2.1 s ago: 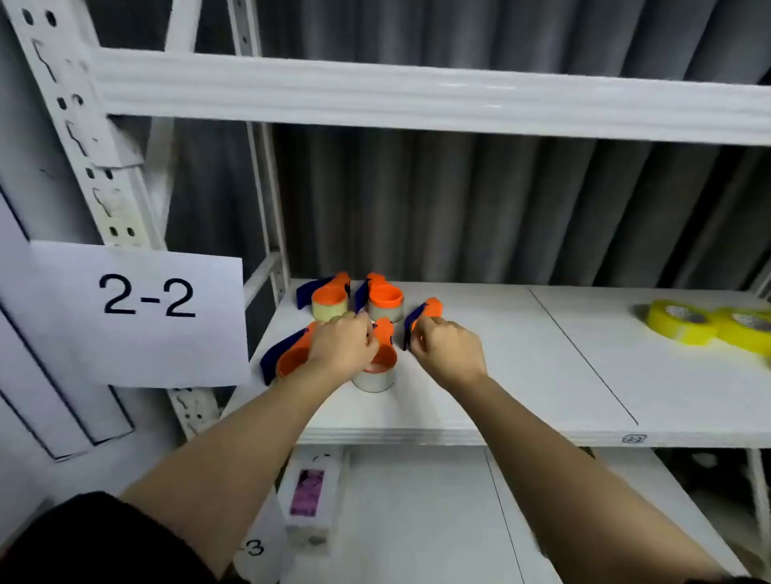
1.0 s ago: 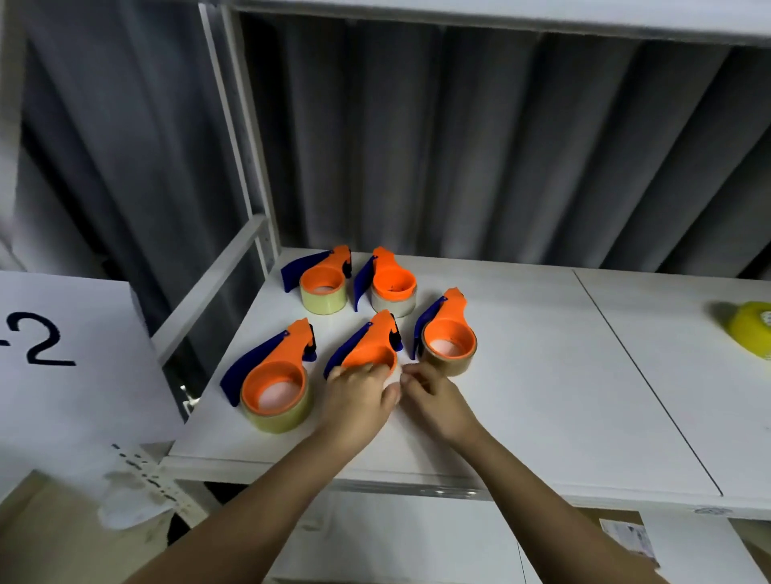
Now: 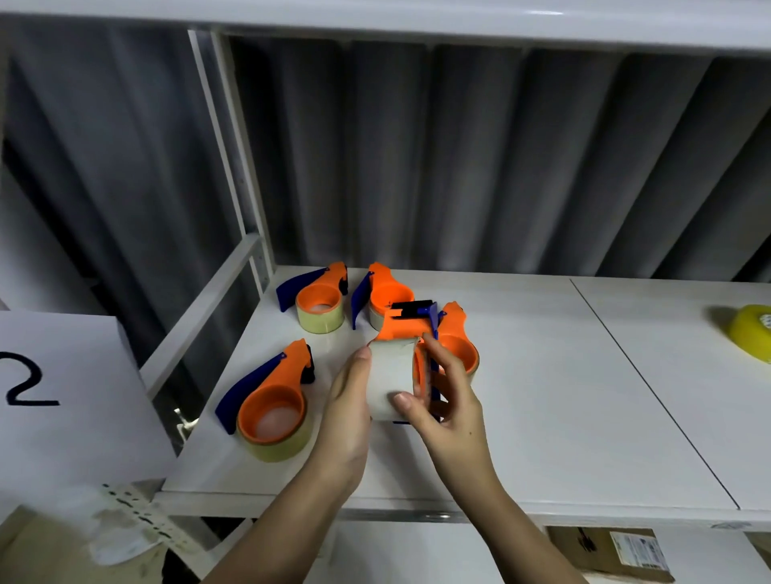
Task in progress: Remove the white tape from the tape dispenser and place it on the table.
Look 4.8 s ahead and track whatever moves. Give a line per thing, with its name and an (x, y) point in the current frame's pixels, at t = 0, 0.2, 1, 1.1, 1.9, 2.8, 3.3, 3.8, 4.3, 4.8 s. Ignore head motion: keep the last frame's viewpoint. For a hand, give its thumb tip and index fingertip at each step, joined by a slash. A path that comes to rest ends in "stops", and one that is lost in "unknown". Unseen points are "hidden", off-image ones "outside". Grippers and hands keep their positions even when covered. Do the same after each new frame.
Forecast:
orange and blue tape dispenser: (410, 340) (414, 339) (415, 329) (415, 326) (394, 316) (346, 352) (375, 394) (377, 409) (377, 408) (369, 404)
white tape roll: (394, 379) (395, 377) (397, 369) (398, 368) (401, 363) (479, 357) (477, 373) (472, 386) (495, 391) (521, 408)
left hand: (368, 346)/(390, 338) (371, 344)/(393, 337) (376, 332)/(394, 324) (379, 332)/(399, 324) (362, 326)/(384, 325) (329, 327)/(334, 321) (374, 375)/(383, 370) (374, 396)/(380, 386) (374, 405)/(357, 393) (442, 411)/(436, 380)
right hand: (391, 393)/(416, 335) (399, 385)/(421, 332) (407, 370)/(424, 318) (413, 366)/(425, 318) (388, 370)/(407, 320) (481, 344)/(474, 314) (493, 344)/(469, 345) (483, 356)/(464, 356) (491, 365)/(500, 360) (496, 421)/(527, 374)

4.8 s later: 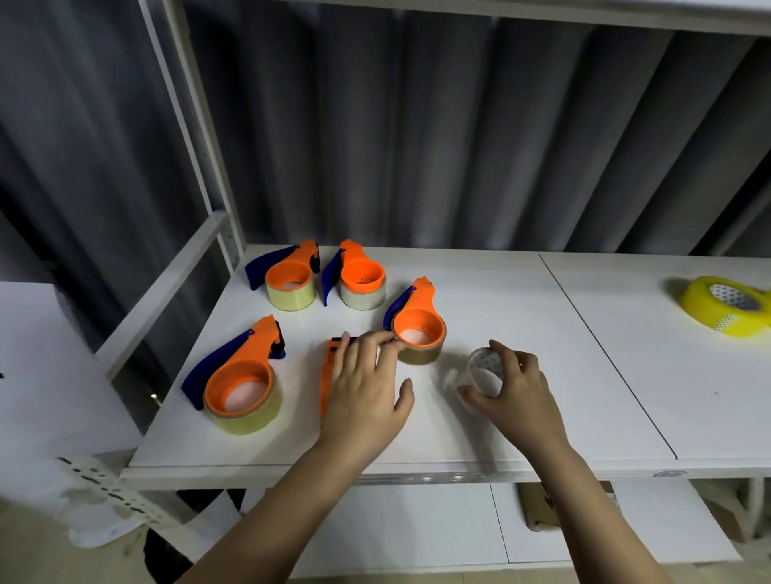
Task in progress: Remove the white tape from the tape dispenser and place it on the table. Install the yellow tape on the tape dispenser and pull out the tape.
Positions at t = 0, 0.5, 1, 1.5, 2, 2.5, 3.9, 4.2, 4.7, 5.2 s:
white tape roll: (484, 376) (493, 392) (498, 399) stops
yellow tape roll: (725, 305) (725, 305) (725, 305) (725, 305) (725, 305) (725, 305) (732, 305) (730, 308) (711, 281) (597, 265)
left hand: (405, 378)/(401, 350) (442, 407)/(439, 379) (436, 413)/(433, 383) (523, 322)/(515, 304) (646, 321)/(629, 304) (690, 321)/(676, 307) (749, 326)/(742, 301) (759, 321)/(742, 301) (751, 303)/(733, 274) (632, 288)/(622, 253)
right hand: (459, 388)/(490, 343) (475, 404)/(503, 357) (469, 404)/(503, 357) (594, 341)/(607, 334) (708, 343)/(715, 330) (755, 342)/(762, 328) outside outside (770, 307)/(760, 290) (654, 289)/(648, 274)

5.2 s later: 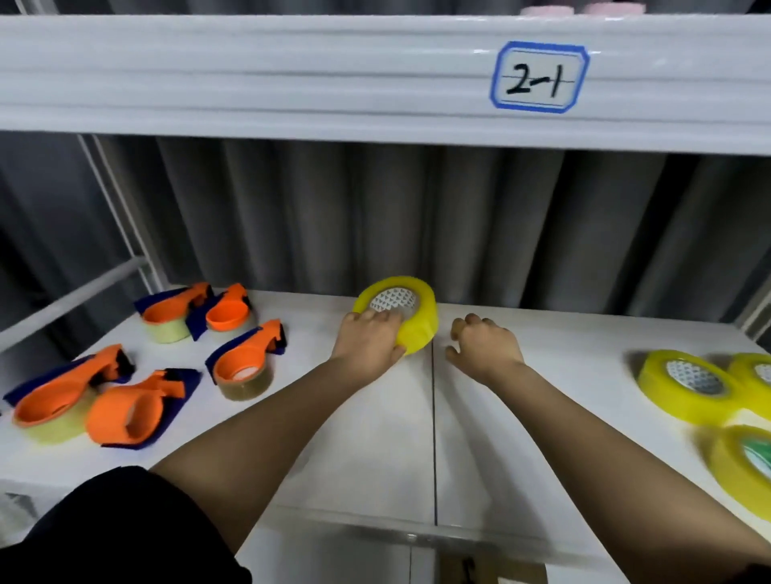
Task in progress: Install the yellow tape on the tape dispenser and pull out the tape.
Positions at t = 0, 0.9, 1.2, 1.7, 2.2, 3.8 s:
orange and blue tape dispenser: (140, 409) (140, 409) (140, 409) (140, 409) (148, 410) (104, 325)
yellow tape roll: (395, 313) (291, 307) (217, 316) (178, 328) (175, 347) (105, 348)
left hand: (406, 336)/(405, 302) (285, 330)/(280, 311) (203, 344)/(207, 323) (161, 327)/(172, 316) (128, 371)/(121, 385) (73, 340)/(107, 313)
right hand: (446, 339)/(455, 325) (311, 302)/(287, 310) (211, 308)/(206, 314) (159, 337)/(169, 323) (180, 329)/(168, 334) (118, 315)/(87, 309)

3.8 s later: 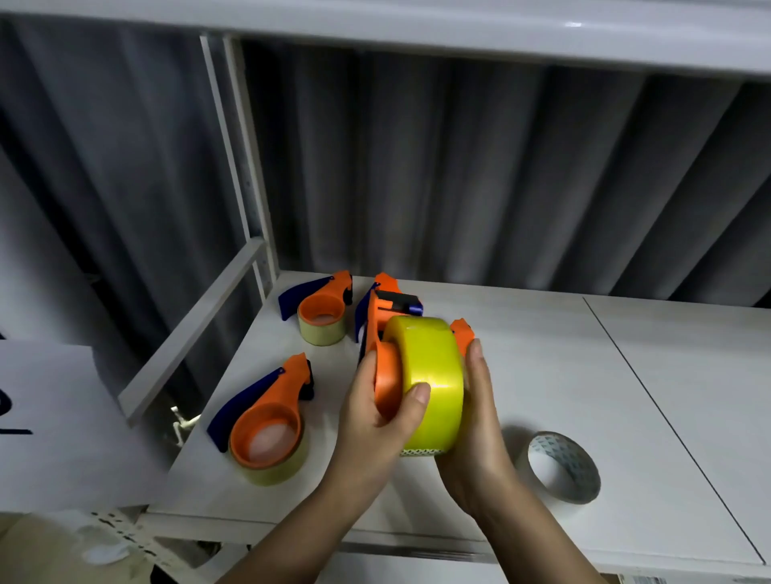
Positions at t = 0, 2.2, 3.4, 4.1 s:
orange and blue tape dispenser: (387, 349) (424, 307) (436, 328) (451, 336)
left hand: (437, 386)/(409, 337) (389, 353)/(409, 337) (439, 347)/(436, 378) (439, 368)/(440, 371)
right hand: (468, 348)/(416, 339) (419, 355)/(422, 350) (462, 327)/(464, 332) (475, 306)/(480, 312)

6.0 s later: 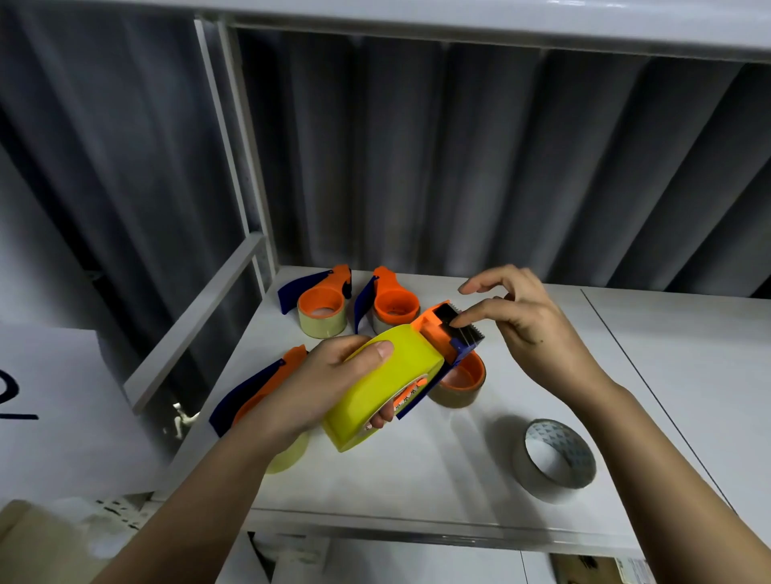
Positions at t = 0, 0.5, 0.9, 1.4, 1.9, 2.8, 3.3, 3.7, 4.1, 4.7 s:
orange and blue tape dispenser: (437, 338) (443, 345) (452, 345) (461, 344) (458, 329) (459, 330) (444, 335) (447, 335) (443, 344) (426, 379)
yellow tape roll: (382, 388) (380, 392) (385, 395) (393, 395) (394, 386) (392, 388) (388, 392) (397, 392) (396, 404) (395, 447)
left hand: (396, 341)/(413, 347) (380, 345)/(387, 351) (380, 352)/(388, 342) (387, 355)/(395, 342) (386, 339)/(394, 336) (397, 354)/(415, 363) (406, 357)/(403, 369) (406, 371)/(406, 377) (403, 379)/(413, 387) (423, 377)/(429, 395)
right hand: (496, 311)/(456, 319) (502, 303)/(460, 315) (489, 284)/(479, 279) (476, 269)/(482, 301) (504, 263)/(508, 298) (488, 282)/(479, 272) (491, 294)/(448, 325) (471, 304)/(463, 308) (470, 311)/(466, 307) (439, 333)/(440, 334)

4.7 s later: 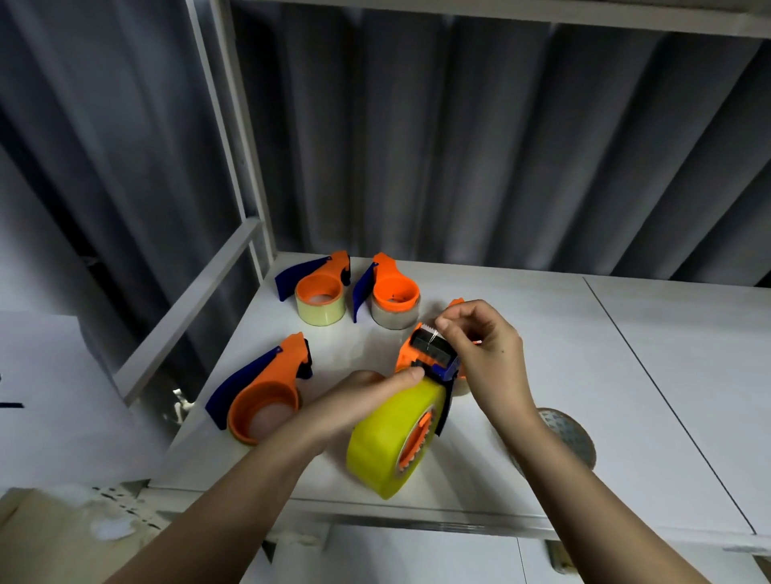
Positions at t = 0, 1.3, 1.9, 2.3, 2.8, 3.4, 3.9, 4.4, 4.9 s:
left hand: (422, 366)/(429, 384) (418, 395)/(424, 406) (425, 391)/(429, 403) (420, 386)/(426, 400) (443, 301)/(443, 308) (446, 296)/(440, 278) (456, 287)/(445, 280) (446, 291)/(444, 284) (448, 292)/(447, 294)
right hand: (439, 322)/(441, 322) (458, 310)/(466, 314) (466, 299)/(474, 304) (458, 309)/(458, 310) (452, 305)/(447, 304) (453, 302)/(451, 287) (455, 301)/(469, 297) (452, 299)/(469, 294) (455, 300)/(454, 310)

